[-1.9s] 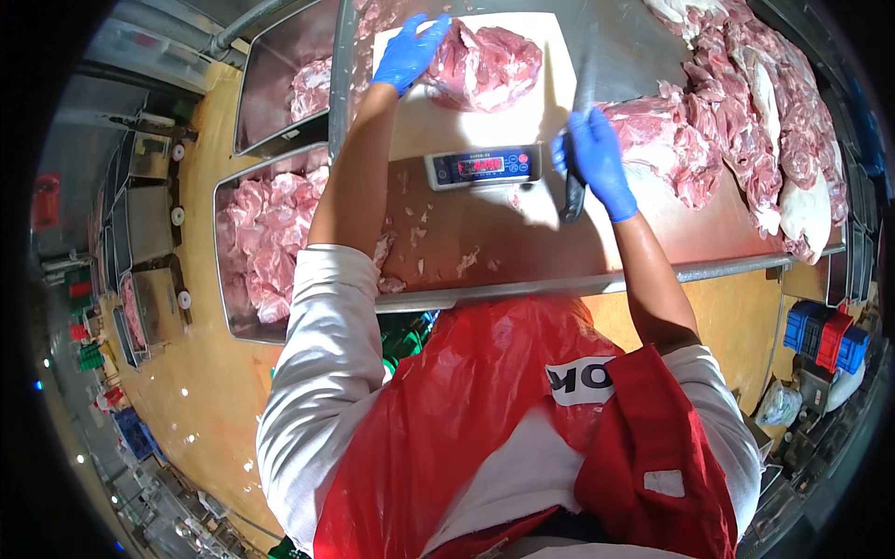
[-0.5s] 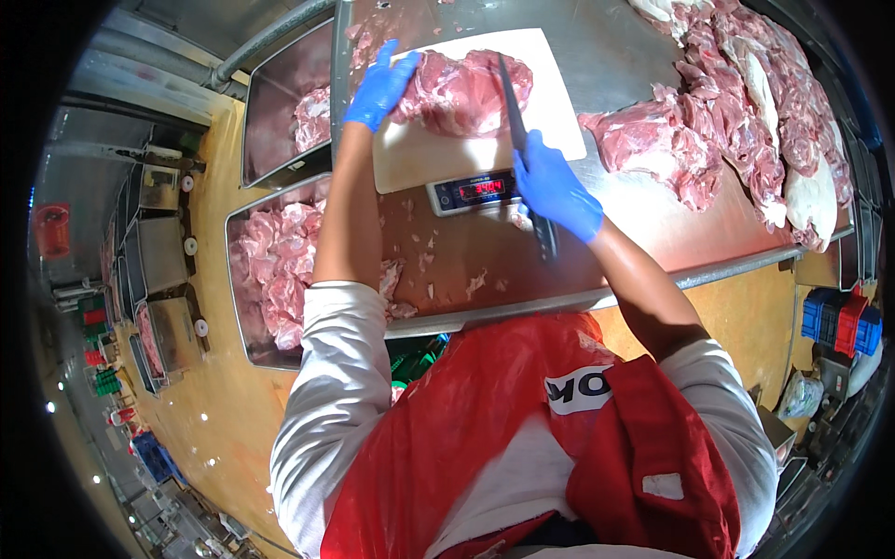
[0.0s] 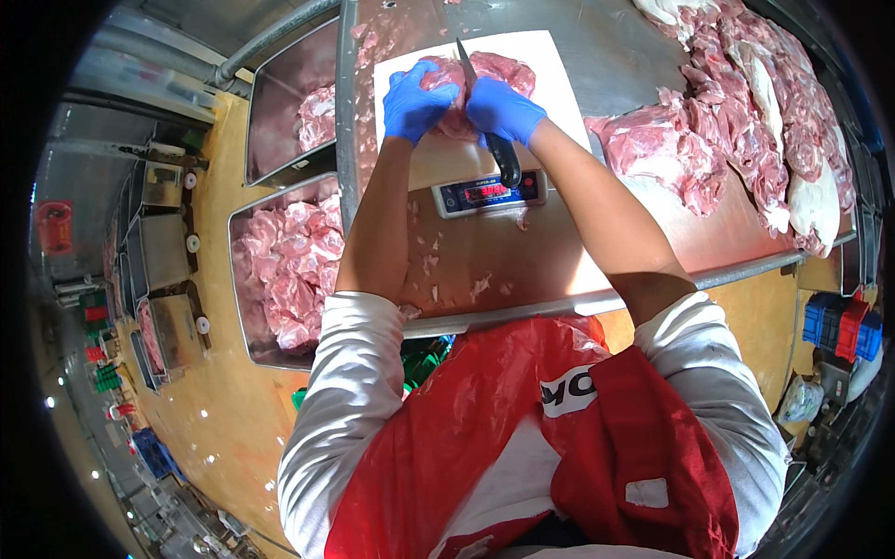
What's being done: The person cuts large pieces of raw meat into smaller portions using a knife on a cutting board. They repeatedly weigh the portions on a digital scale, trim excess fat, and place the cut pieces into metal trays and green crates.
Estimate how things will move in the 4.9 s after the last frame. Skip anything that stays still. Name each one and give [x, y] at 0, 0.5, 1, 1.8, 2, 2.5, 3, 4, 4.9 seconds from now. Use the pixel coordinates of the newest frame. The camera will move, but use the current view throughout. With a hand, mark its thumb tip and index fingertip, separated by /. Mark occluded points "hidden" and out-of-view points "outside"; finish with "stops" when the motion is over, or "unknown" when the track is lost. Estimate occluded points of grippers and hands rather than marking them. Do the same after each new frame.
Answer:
black-handled butcher knife: [482, 109] [497, 138] [472, 116] [483, 140] [488, 162] [491, 77] [500, 75] [561, 86] [553, 95]
rounded meat chunk with white fat: [473, 92] [467, 98] [464, 95] [469, 97] [471, 99] [450, 102] [451, 101] [488, 91] [489, 98]
left hand: [451, 91]/[432, 68] [430, 93]/[420, 81] [425, 92]/[417, 81] [435, 86]/[422, 75] [433, 90]/[418, 75] [413, 104]/[413, 74] [412, 94]/[403, 70] [403, 48]/[405, 39] [445, 87]/[452, 77]
right hand: [469, 114]/[476, 118] [486, 127]/[494, 132] [465, 128]/[470, 130] [481, 146]/[486, 139] [495, 174]/[498, 164] [484, 72]/[491, 67] [489, 65]/[500, 63] [561, 74]/[553, 79] [556, 84]/[550, 91]

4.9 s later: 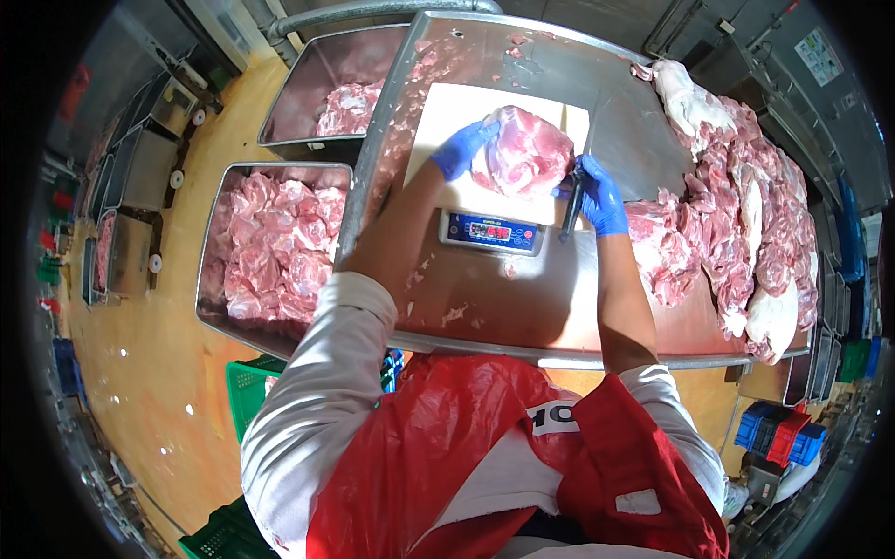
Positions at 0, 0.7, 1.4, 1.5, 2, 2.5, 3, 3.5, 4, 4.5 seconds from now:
black-handled butcher knife: [580, 168] [535, 290] [398, 276] [347, 229] [405, 277] [634, 332] [692, 335] [683, 269] [679, 324] [664, 286]
rounded meat chunk with white fat: [522, 151] [479, 304] [415, 286] [377, 245] [288, 194] stops
large ragged meat slab: [663, 243] [663, 243] [663, 243] [663, 243] [663, 243] [663, 243] [670, 256] [646, 254] [656, 267] [638, 270]
left hand: [496, 127]/[503, 121] [482, 296]/[483, 260] [334, 339]/[340, 303] [292, 312]/[287, 274] [317, 342]/[317, 333] [482, 279]/[491, 268] [622, 258]/[631, 211] [609, 231]/[633, 202] [607, 255]/[605, 221] [621, 256]/[618, 233]
right hand: [586, 160]/[580, 163] [540, 318]/[533, 325] [392, 281]/[381, 261] [335, 222]/[324, 217] [405, 279]/[407, 286] [641, 325]/[634, 330] [687, 337]/[683, 337] [682, 270]/[678, 265] [674, 325]/[669, 318] [665, 277]/[659, 276]

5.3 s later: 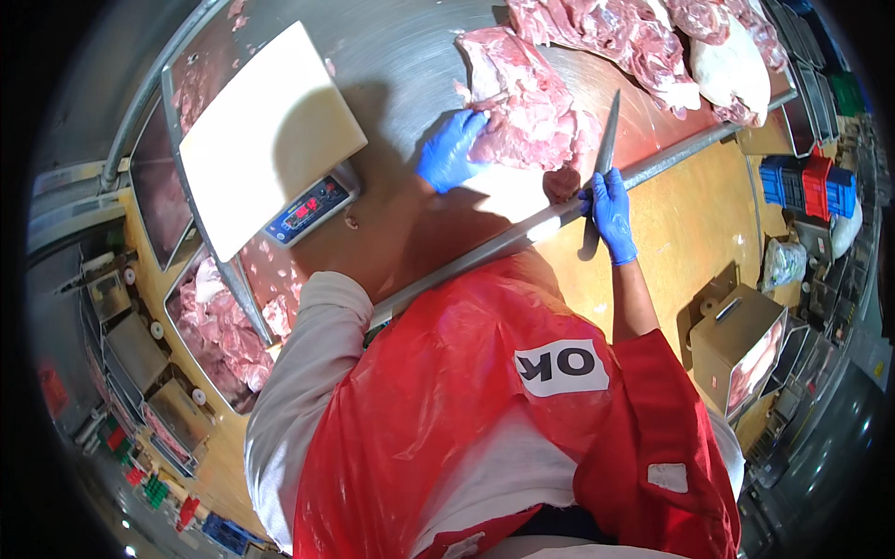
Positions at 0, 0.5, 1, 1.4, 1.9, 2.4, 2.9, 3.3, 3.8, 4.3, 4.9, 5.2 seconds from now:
black-handled butcher knife: [601, 175] [575, 166] [523, 160] [522, 135] [520, 130] [520, 135] [540, 169] [490, 113] [614, 81] [550, 135] [575, 106] [510, 139]
large ragged meat slab: [523, 105] [542, 100] [544, 101] [550, 89] [544, 78] [546, 80] [546, 80] [546, 80] [546, 80] [500, 112] [493, 112] [506, 99]
small meat trimming: hidden hidden hidden hidden [492, 97] [478, 100] [446, 118] [245, 94] hidden hidden hidden hidden
left hand: [488, 157]/[489, 115] [493, 140]/[485, 105] [492, 142]/[487, 115] [505, 130]/[497, 105] [492, 104]/[478, 89] [488, 117]/[479, 87] [452, 134]/[448, 120] [224, 116]/[229, 96] [297, 46]/[294, 23] [458, 134]/[438, 87] [455, 78]/[432, 57] [496, 175]/[474, 152]
right hand: [596, 174]/[594, 182] [568, 182]/[574, 181] [524, 176]/[530, 172] [516, 145]/[523, 139] [519, 144]/[525, 137] [524, 150]/[530, 145] [549, 193]/[555, 188] [488, 119]/[494, 126] [609, 79]/[605, 79] [547, 147]/[537, 143] [567, 113]/[562, 107] [523, 145]/[525, 140]

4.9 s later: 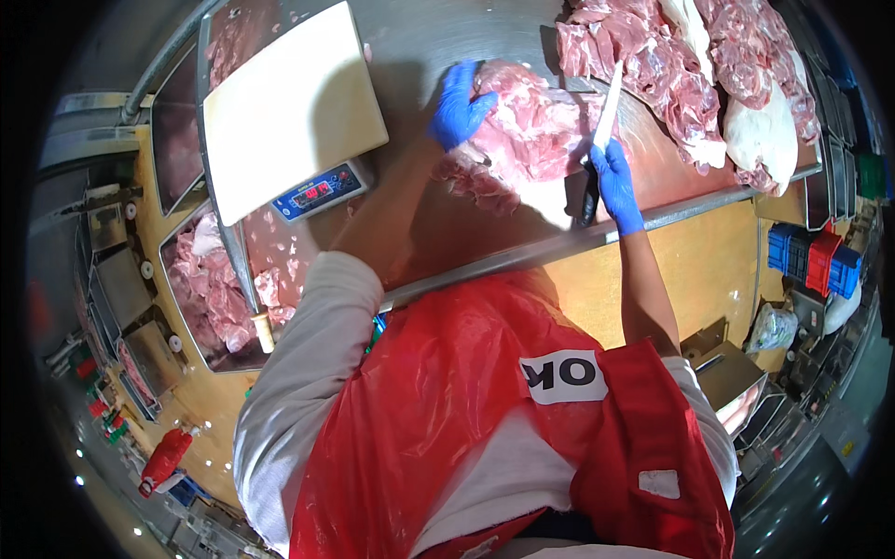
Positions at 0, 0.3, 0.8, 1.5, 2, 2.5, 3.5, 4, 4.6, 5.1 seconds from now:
black-handled butcher knife: [601, 144] [531, 163] [532, 179] [629, 147] [612, 145] [585, 187] [350, 131] [432, 104] [319, 107] [419, 111]
large ragged meat slab: [520, 133] [536, 125] [533, 133] [533, 133] [519, 125] [514, 181] [260, 132] [272, 135] [282, 123] [266, 124]
small meat trimming: hidden [455, 164] [477, 183] [117, 134] hidden hidden hidden hidden hidden hidden
left hand: [490, 92]/[472, 65] [510, 196]/[493, 169] [507, 194]/[499, 187] [106, 147]/[86, 142] [448, 75]/[457, 77] [472, 156]/[471, 132] [241, 74]/[248, 53] [159, 129]/[161, 116] [246, 90]/[241, 81] [211, 136]/[199, 121]
right hand: [592, 149]/[589, 141] [542, 172]/[545, 167] [539, 184]/[538, 176] [625, 159]/[629, 160] [610, 152]/[601, 149] [586, 187]/[578, 185] [347, 124]/[344, 133] [420, 98]/[415, 102] [305, 114]/[315, 104] [405, 119]/[412, 131]

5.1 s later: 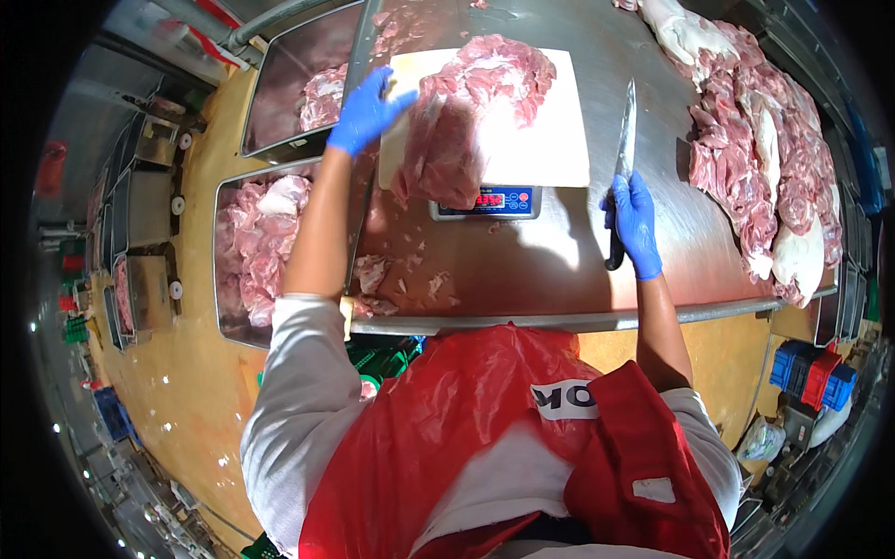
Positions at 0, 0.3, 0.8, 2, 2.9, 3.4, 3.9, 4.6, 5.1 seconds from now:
black-handled butcher knife: [622, 175] [524, 145] [503, 149] [462, 114] [574, 230] [611, 203] [574, 74] [535, 138] [581, 129]
large ragged meat slab: [473, 115] [480, 103] [481, 104] [493, 90] [488, 97] [488, 97] [503, 91] [493, 129] [509, 132]
thick meat offcut: hidden hidden hidden [435, 149] [340, 155] hidden hidden hidden hidden
left hand: [417, 91]/[395, 70] [484, 169]/[424, 120] [479, 169]/[424, 129] [425, 155]/[416, 152] [313, 163]/[312, 139] [355, 43]/[357, 28] [453, 89]/[442, 78] [475, 72]/[493, 66] [436, 135]/[429, 126]
right hand: [611, 176]/[608, 186] [531, 157]/[534, 149] [511, 161]/[515, 153] [458, 129]/[467, 119] [577, 246]/[582, 234] [603, 208]/[602, 217] [570, 46]/[560, 54] [529, 144]/[521, 137] [565, 127]/[565, 129]

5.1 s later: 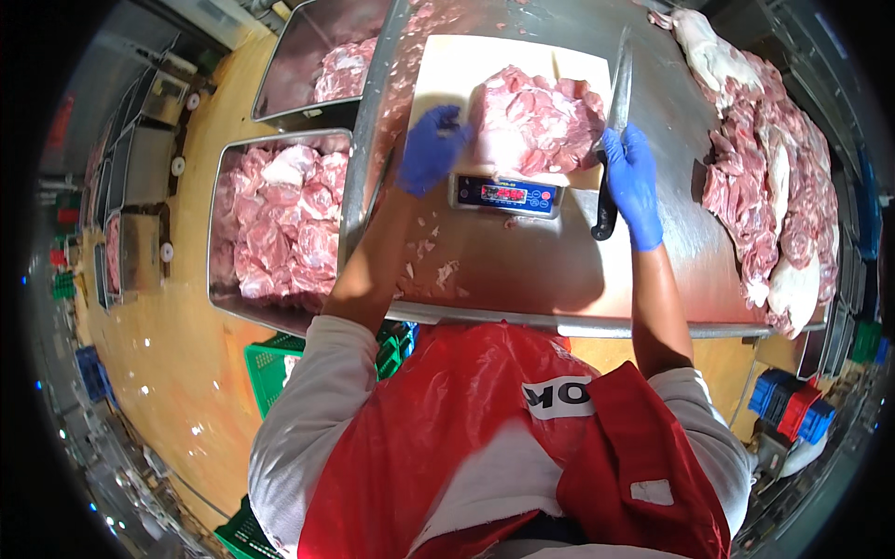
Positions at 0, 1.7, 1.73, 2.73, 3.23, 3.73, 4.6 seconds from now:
black-handled butcher knife: [613, 136] [588, 245] [595, 248] [558, 129] [606, 116] [562, 144] [563, 154]
large ragged meat slab: [538, 126] [538, 126] [538, 126] [517, 107] stops
thin meat slice: hidden [403, 154] [381, 118] hidden hidden hidden hidden
left hand: [462, 123]/[454, 112] [398, 140]/[394, 144] [372, 125]/[372, 128] [516, 110]/[498, 69] [521, 126]/[507, 103] [476, 95]/[475, 94] [513, 111]/[508, 97]
right hand: [598, 131]/[596, 134] [594, 258]/[600, 251] [601, 265]/[607, 259] [554, 120]/[538, 121] [596, 110]/[586, 113] [558, 137]/[553, 150] [559, 144]/[553, 154]

